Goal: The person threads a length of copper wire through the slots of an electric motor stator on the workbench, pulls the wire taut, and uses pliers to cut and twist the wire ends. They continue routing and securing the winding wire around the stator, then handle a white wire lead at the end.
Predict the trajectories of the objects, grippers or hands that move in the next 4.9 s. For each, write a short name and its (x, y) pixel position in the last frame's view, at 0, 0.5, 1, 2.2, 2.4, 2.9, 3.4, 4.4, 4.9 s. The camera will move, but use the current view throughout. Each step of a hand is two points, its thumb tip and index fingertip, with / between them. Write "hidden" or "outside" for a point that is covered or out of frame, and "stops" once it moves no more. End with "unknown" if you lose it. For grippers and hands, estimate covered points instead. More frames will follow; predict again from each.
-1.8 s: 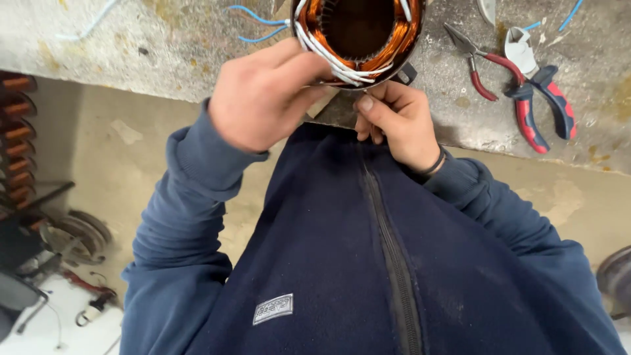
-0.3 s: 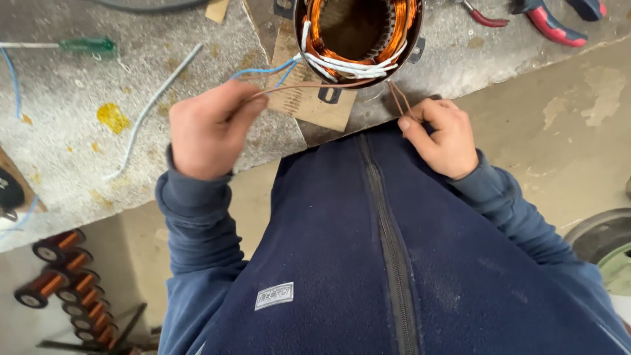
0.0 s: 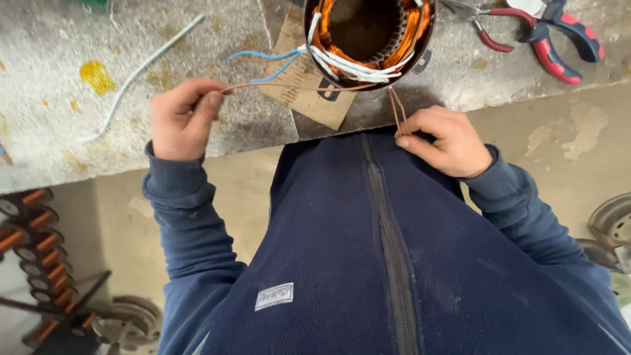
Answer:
motor stator with copper windings: (367, 34) (367, 34) (367, 34) (367, 34) (367, 34) (367, 34) (367, 34) (387, 36) (381, 24)
long brown wire: (306, 87) (294, 85) (296, 86) (358, 150) (333, 179) (411, 60) (390, 41) (397, 36) (384, 25)
left hand: (219, 93)/(224, 90) (196, 92)/(199, 89) (203, 86)/(208, 76) (298, 178)/(310, 166) (301, 172)/(312, 154) (340, 161)/(311, 160) (327, 144)/(333, 125) (334, 64)/(319, 66) (338, 46)/(337, 40)
right hand: (401, 139)/(404, 134) (416, 144)/(405, 125) (393, 114)/(388, 116) (360, 162)/(367, 137) (354, 177)/(343, 166) (356, 148)/(353, 137) (364, 115)/(364, 111) (370, 77)/(369, 78) (372, 70)/(378, 79)

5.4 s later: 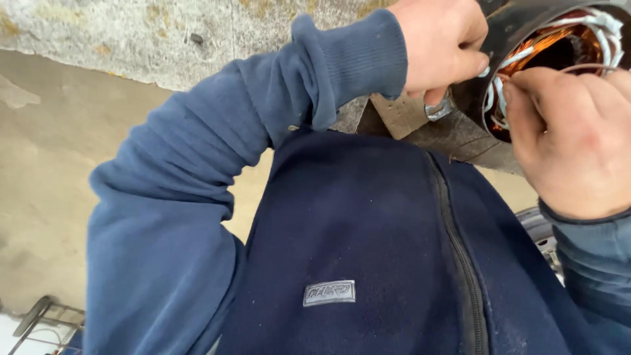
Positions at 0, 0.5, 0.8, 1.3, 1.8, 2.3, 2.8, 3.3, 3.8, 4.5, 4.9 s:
motor stator with copper windings: (544, 51) (556, 34) (529, 54) (530, 49) (566, 35) (567, 37) (578, 35) (538, 65) (494, 80) (494, 91) (488, 92)
long brown wire: (587, 66) (580, 57) (553, 67) (556, 67) (555, 92) (562, 101) (575, 94) (560, 83) (483, 78) (481, 85) (490, 101)
left hand: (480, 55)/(452, 72) (479, 61)/(465, 53) (463, 65)/(439, 62) (460, 56)/(445, 52) (479, 49)/(460, 71) (488, 57)/(465, 75) (496, 51)/(480, 66) (492, 66)/(476, 67) (460, 81)/(461, 67) (460, 75)/(461, 71) (467, 88)/(461, 74)
right hand: (529, 106)/(525, 97) (519, 91)/(523, 88) (515, 94)/(511, 97) (499, 102)/(500, 96) (541, 101)/(544, 89) (526, 89)/(537, 87) (537, 84)/(548, 88) (538, 90)/(552, 83) (510, 99)/(519, 98) (496, 103)/(506, 93) (501, 109)/(502, 94)

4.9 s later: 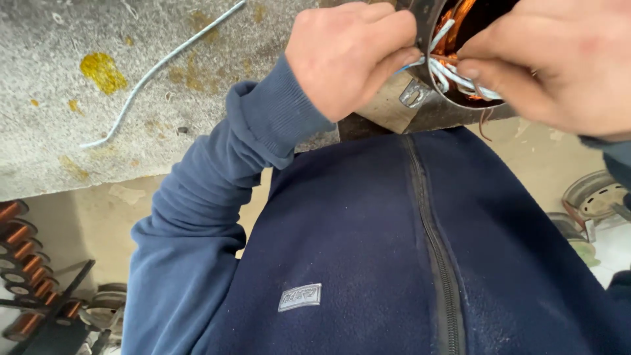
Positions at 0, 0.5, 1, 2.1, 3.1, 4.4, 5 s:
motor stator with copper windings: (465, 39) (465, 39) (465, 39) (454, 25) (469, 14) (497, 26) (479, 2)
long brown wire: (446, 59) (467, 59) (461, 56) (423, 47) (399, 47) (477, 38) (388, 34)
left hand: (411, 54)/(395, 42) (384, 55)/(369, 44) (379, 58)/(360, 51) (392, 53)/(403, 35) (372, 62)/(363, 61) (374, 63)/(384, 26) (342, 41)/(353, 32)
right hand: (465, 63)/(459, 45) (497, 63)/(493, 51) (505, 78)/(520, 69) (437, 58)/(439, 41) (437, 55)/(455, 49) (524, 72)/(538, 49) (455, 37)/(474, 29)

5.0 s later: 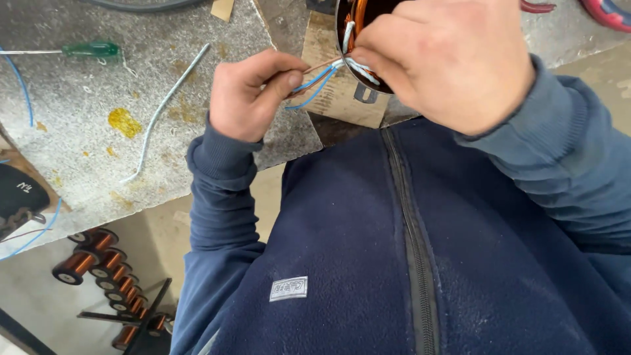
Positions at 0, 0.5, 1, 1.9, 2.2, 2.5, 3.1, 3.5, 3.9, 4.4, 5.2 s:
motor stator with copper windings: (380, 25) (401, 14) (408, 12) (403, 19) (390, 16) (384, 24) (418, 21) (411, 24) (414, 20) (417, 18) (409, 24)
long brown wire: (323, 64) (328, 60) (313, 61) (333, 37) (323, 37) (317, 34) (442, 65) (434, 68) (435, 68) (404, 74) (398, 83)
left hand: (298, 75)/(304, 66) (286, 82)/(290, 72) (267, 86)/(273, 72) (321, 48)/(323, 46) (306, 42)/(308, 43) (300, 34)/(303, 35) (376, 47)/(396, 32) (375, 59)/(389, 43) (376, 62)/(397, 47) (379, 71)/(380, 62) (377, 83)/(415, 29)
right hand: (368, 57)/(381, 47) (381, 58)/(387, 47) (394, 62)/(384, 46) (431, 89)/(433, 73) (447, 71)/(453, 72) (447, 69)/(455, 68) (448, 95)/(453, 80) (426, 84)/(446, 69) (430, 73)/(450, 77) (424, 77)/(446, 83) (426, 77)/(446, 83)

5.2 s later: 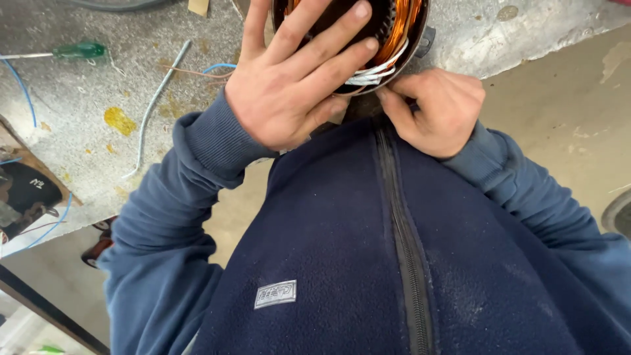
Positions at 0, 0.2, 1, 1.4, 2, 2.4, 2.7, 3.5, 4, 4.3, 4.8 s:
motor stator with copper windings: (355, 35) (350, 37) (358, 31) (356, 30) (344, 42) (344, 42) (349, 31) (349, 42) (346, 43) (341, 37) (341, 37)
long brown wire: (355, 92) (331, 96) (263, 70) (254, 70) (234, 62) (308, 62) (378, 88) (358, 96) (358, 97) (321, 86) (317, 93)
left hand: (329, 96)/(359, 41) (259, 72)/(250, 14) (239, 75)/(229, 73) (219, 88)/(206, 85) (147, 103)/(145, 111) (264, 102)/(268, 90) (320, 84)/(334, 76) (338, 93)/(332, 84) (339, 91)/(334, 84) (318, 159)/(325, 145) (316, 165)/(318, 155)
right hand: (383, 84)/(401, 90) (389, 97)/(409, 92) (326, 92)/(318, 75) (339, 91)/(337, 69) (388, 104)/(397, 94) (378, 102)/(389, 96) (382, 114)/(389, 107) (368, 97)/(397, 104) (368, 96)/(397, 103) (377, 105)/(397, 96) (381, 115)/(399, 109)

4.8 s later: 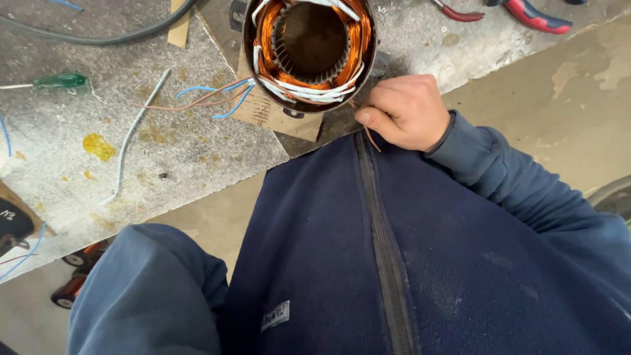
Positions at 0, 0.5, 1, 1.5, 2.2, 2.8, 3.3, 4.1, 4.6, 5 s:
motor stator with copper windings: (310, 45) (310, 45) (306, 31) (304, 31) (303, 27) (303, 27) (303, 27) (303, 27) (303, 27) (324, 32)
long brown wire: (296, 100) (297, 95) (345, 87) (321, 93) (301, 90) (273, 76) (281, 86) (320, 51) (304, 68) (361, 89)
left hand: (292, 144)/(291, 127) (306, 155)/(312, 142) (285, 89)/(300, 66) (294, 102)/(302, 80) (279, 83)/(268, 78) (224, 70)/(221, 66) (221, 66)/(208, 44) (225, 65)/(225, 60) (217, 72)/(211, 54) (312, 77)/(333, 68)
right hand: (356, 115)/(372, 110) (355, 115)/(369, 110) (350, 100)/(356, 94) (341, 94)/(366, 89) (340, 96)/(373, 87) (307, 94)/(315, 67) (310, 106)/(325, 89) (417, 65)/(423, 58) (386, 121)/(384, 95) (378, 115)/(380, 116)

